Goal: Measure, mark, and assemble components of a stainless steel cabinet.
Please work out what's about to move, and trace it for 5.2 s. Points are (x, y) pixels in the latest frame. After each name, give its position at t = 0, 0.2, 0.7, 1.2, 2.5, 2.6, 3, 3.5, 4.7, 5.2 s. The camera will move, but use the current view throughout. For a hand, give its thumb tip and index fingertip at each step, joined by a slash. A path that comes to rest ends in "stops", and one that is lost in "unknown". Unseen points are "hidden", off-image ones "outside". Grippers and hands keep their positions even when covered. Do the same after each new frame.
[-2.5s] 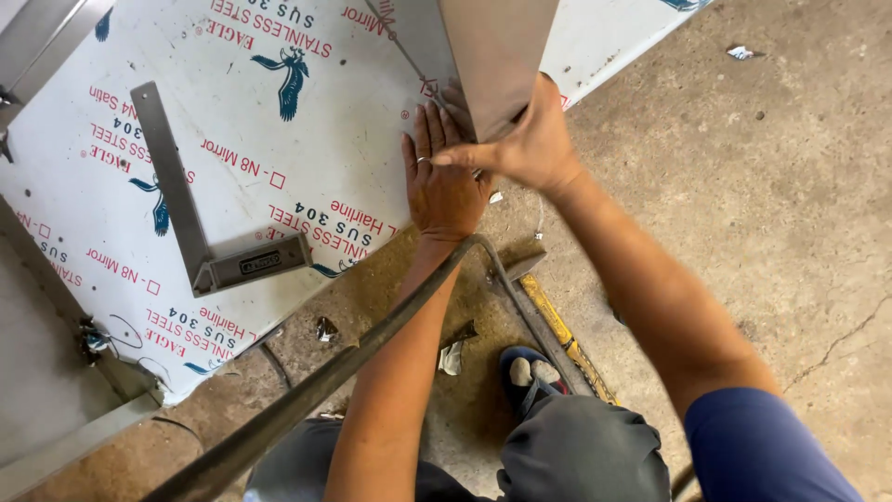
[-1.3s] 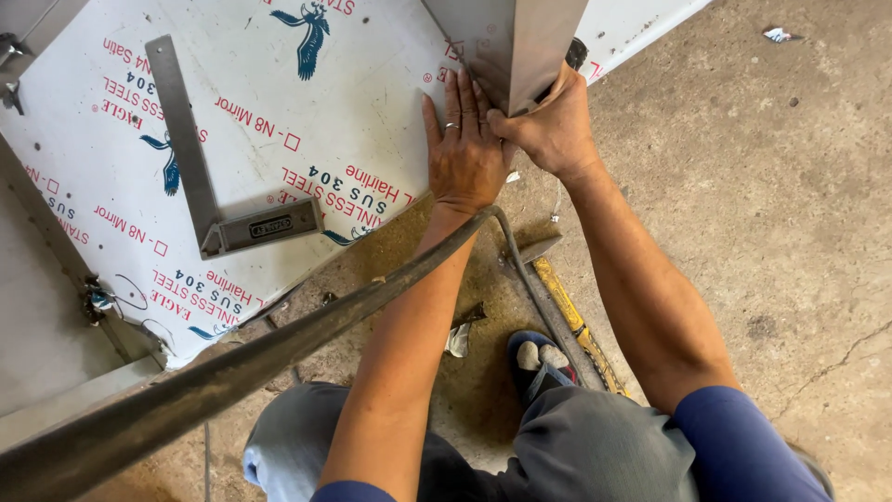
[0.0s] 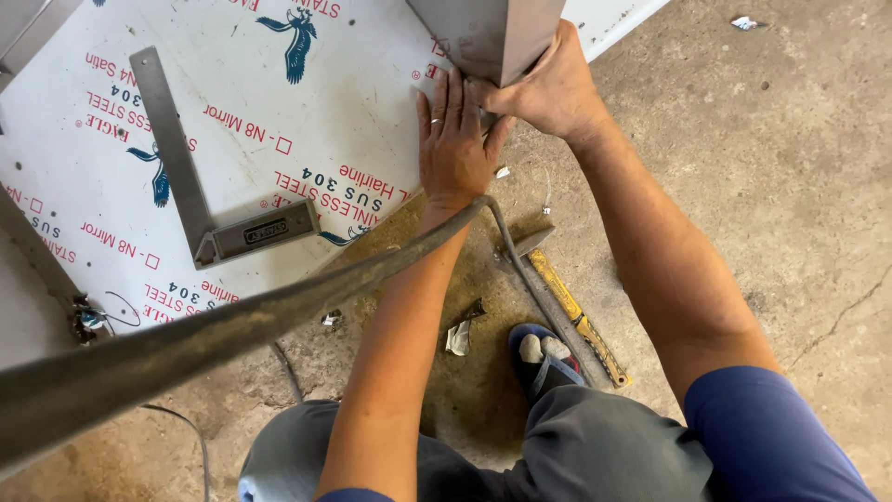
yellow-handled hammer: (563, 300) (563, 300) (563, 300) (589, 268) outside stops
stainless steel divider panel: (491, 35) (493, 28) (511, 35) (488, 34) (457, 39) (472, 34) (491, 39) (511, 45) (525, 31) (522, 38)
left hand: (511, 116)/(468, 79) (517, 118)/(471, 75) (525, 109)/(476, 69) (514, 125)/(471, 72) (513, 116)/(459, 76) (508, 112)/(462, 74) (464, 112)/(531, 95) (481, 97)/(517, 58) (556, 101)/(488, 99) (541, 90)/(482, 85)
right hand: (480, 94)/(486, 33) (484, 90)/(488, 39) (557, 221)/(582, 211) (599, 285)/(615, 272) (551, 91)/outside (501, 128)/(492, 8) (469, 79)/(482, 71) (478, 95)/(521, 21) (491, 116)/(505, 84) (500, 102)/(501, 77)

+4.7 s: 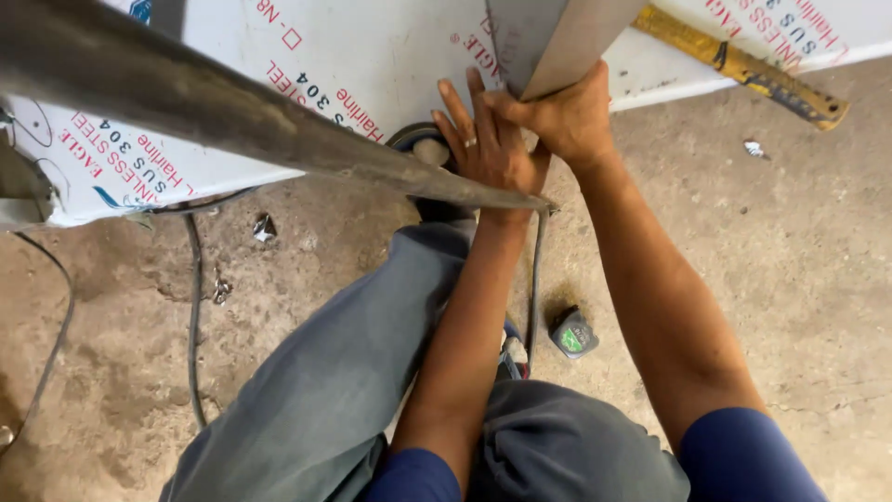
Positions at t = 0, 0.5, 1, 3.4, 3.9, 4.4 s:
stainless steel divider panel: (555, 39) (550, 45) (550, 52) (564, 5) (561, 14) outside
left hand: (553, 121)/(494, 87) (546, 106)/(497, 73) (555, 110)/(501, 77) (516, 100)/(494, 64) (512, 104)/(493, 64) (513, 103)/(495, 55)
right hand: (489, 103)/(515, 81) (502, 93)/(514, 71) (507, 98)/(522, 73) unknown

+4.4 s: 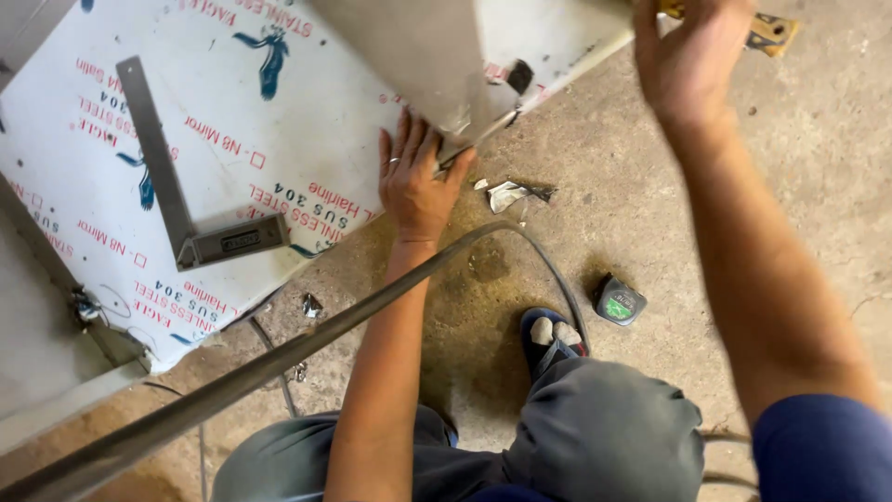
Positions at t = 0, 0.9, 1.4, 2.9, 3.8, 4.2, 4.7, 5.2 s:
yellow-handled hammer: (760, 31) (760, 31) (760, 31) (760, 31) (760, 31) (760, 31) (760, 31) outside
black and green tape measure: (619, 301) (619, 301) (619, 301) (619, 301) (700, 218) (638, 113) outside outside
stainless steel divider panel: (418, 56) (264, 13) (258, 20) outside (332, 61) (332, 61) (332, 61) (316, 54)
left hand: (474, 150)/(441, 116) (455, 155)/(416, 152) (450, 162)/(416, 167) (371, 59)/(373, 55) (536, 254)/(559, 227) (617, 218)/(642, 189) (467, 222)/(416, 218) (478, 128)/(425, 148)

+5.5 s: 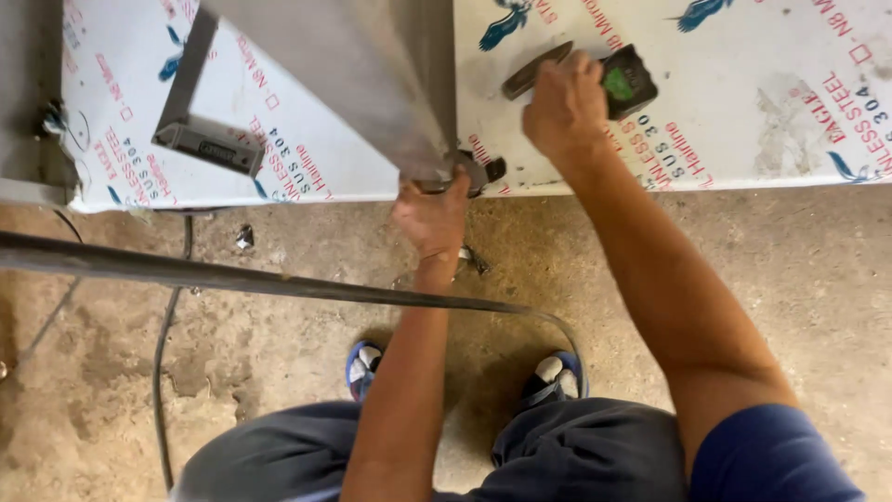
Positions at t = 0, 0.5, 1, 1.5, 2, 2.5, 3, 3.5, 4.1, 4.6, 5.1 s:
yellow-handled hammer: (549, 78) (607, 199) (567, 197) (549, 186) (540, 170) (535, 176) (532, 179) (533, 179) (562, 143) (543, 186) (517, 169)
stainless steel divider panel: (369, 70) (422, 58) (421, 74) (398, 97) (413, 120) (413, 124) (414, 129) (419, 126) (417, 119) (420, 118) (424, 126)
left hand: (461, 167)/(433, 168) (471, 163)/(420, 147) (464, 176)/(409, 163) (460, 173)/(411, 170) (458, 169)/(415, 168) (462, 170)/(417, 167) (461, 171)/(416, 169) (464, 172)/(422, 169) (493, 190)/(432, 187) (466, 175)/(422, 172) (467, 173)/(422, 169)
right hand: (528, 113)/(545, 83) (544, 109)/(557, 95) (523, 146)/(507, 131) (484, 158)/(472, 138) (479, 153)/(464, 137) (476, 144)/(468, 141) (471, 159)/(472, 164) (477, 153)/(480, 162) (529, 111)/(530, 69) (495, 158)/(483, 123) (488, 155)/(485, 145)

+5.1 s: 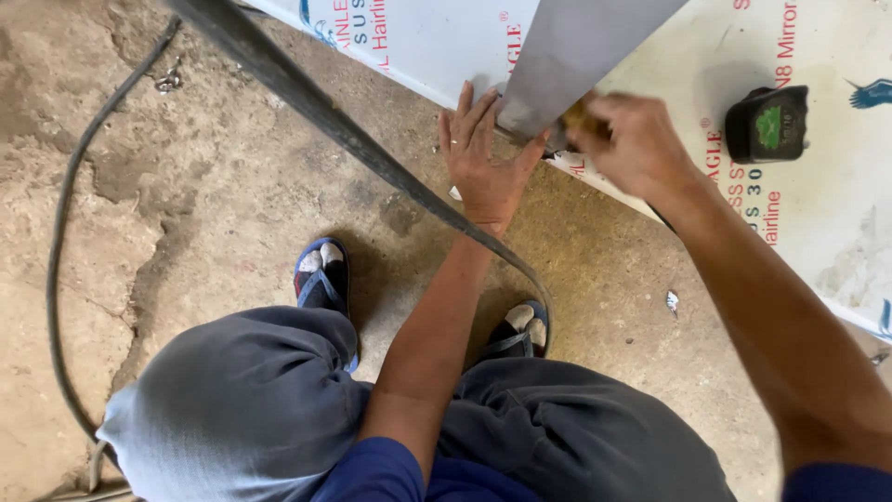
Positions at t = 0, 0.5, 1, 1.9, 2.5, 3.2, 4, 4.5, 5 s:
yellow-handled hammer: (613, 160) (616, 162) (650, 189) (608, 168) stops
stainless steel divider panel: (585, 53) (578, 46) (604, 40) (657, 33) (686, 54) (678, 80) (702, 30) (653, 24) (653, 24)
left hand: (545, 132)/(502, 98) (542, 131)/(499, 100) (550, 156)/(485, 117) (507, 127)/(497, 118) (508, 134)/(514, 119) (509, 137)/(506, 107) (508, 138)/(509, 108) (484, 153)/(457, 161) outside
right hand: (577, 124)/(579, 110) (563, 137)/(563, 103) (591, 122)/(590, 115) (545, 149)/(565, 101) (512, 133)/(541, 113) (513, 141)/(532, 120) (518, 143)/(537, 127) (625, 149)/(676, 113) (873, 125)/outside

